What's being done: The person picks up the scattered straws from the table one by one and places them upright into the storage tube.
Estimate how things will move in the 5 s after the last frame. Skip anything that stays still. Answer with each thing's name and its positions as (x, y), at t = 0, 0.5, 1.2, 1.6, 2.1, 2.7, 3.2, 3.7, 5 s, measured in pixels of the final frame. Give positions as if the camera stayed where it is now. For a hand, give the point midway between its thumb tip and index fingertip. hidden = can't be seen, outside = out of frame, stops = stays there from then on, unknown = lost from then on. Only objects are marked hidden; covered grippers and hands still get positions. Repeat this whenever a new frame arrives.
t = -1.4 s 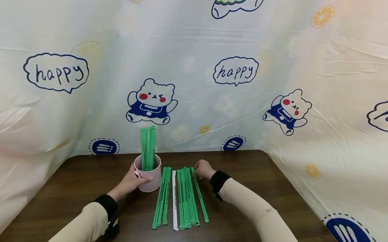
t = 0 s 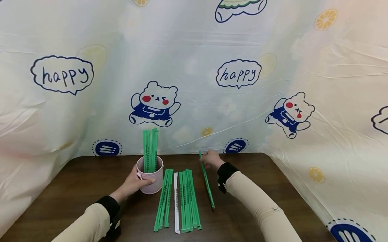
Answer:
green wrapped straw: (207, 180) (204, 152) (174, 127) (161, 138) (157, 154) (159, 158) hidden hidden hidden
right hand: (196, 161) (197, 132) (171, 110) (158, 121) (154, 138) (154, 145) (159, 144) (180, 161) (186, 180)

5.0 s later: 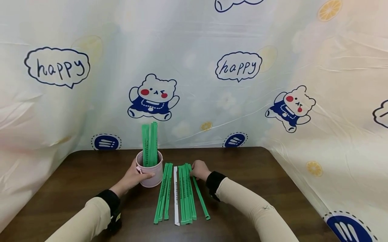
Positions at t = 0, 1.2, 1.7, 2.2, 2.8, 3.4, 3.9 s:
green wrapped straw: (199, 193) (198, 151) (185, 124) (161, 126) (157, 146) (157, 150) hidden
right hand: (185, 174) (191, 131) (180, 105) (159, 108) (153, 130) (155, 138) (176, 155)

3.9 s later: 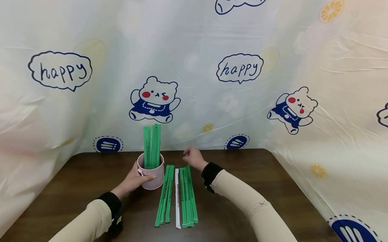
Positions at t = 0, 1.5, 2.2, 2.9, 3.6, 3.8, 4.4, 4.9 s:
green wrapped straw: (193, 194) (200, 184) (194, 134) (164, 126) (158, 141) (158, 145) (159, 153) (160, 153)
right hand: (178, 157) (187, 163) (190, 114) (162, 107) (155, 124) (155, 128) (156, 137) (162, 145)

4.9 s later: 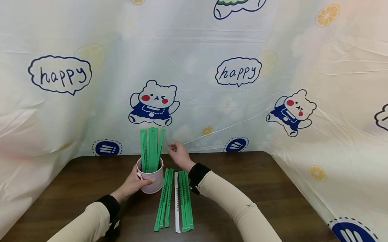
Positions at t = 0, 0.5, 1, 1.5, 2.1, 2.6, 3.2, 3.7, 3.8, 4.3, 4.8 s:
green wrapped straw: (190, 200) (190, 200) (193, 198) (196, 193) (197, 174) (199, 161) (193, 131) (170, 127) (166, 128) (159, 139) (160, 152)
right hand: (162, 148) (180, 172) (182, 177) (183, 173) (191, 150) (194, 139) (192, 111) (169, 105) (165, 107) (157, 122) (155, 133)

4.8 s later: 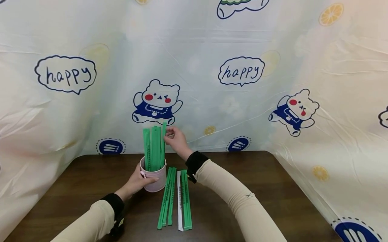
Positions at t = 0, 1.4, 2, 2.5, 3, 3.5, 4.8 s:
green wrapped straw: (188, 198) (188, 198) (193, 198) (194, 169) (173, 124) (166, 135) hidden
right hand: (158, 132) (182, 173) (183, 177) (181, 148) (172, 106) (163, 118) (166, 148)

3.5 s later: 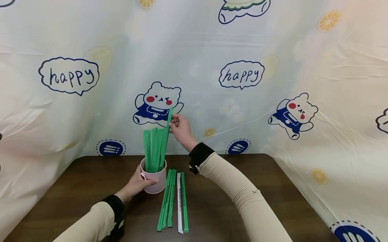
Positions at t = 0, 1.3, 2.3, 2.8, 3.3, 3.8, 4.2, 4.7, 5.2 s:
green wrapped straw: (184, 202) (184, 202) (188, 201) (194, 195) (190, 150) (168, 136) (164, 151) (162, 155) hidden
right hand: (164, 120) (166, 149) (178, 181) (180, 179) (183, 132) (166, 120) (161, 136) (159, 145) (164, 145)

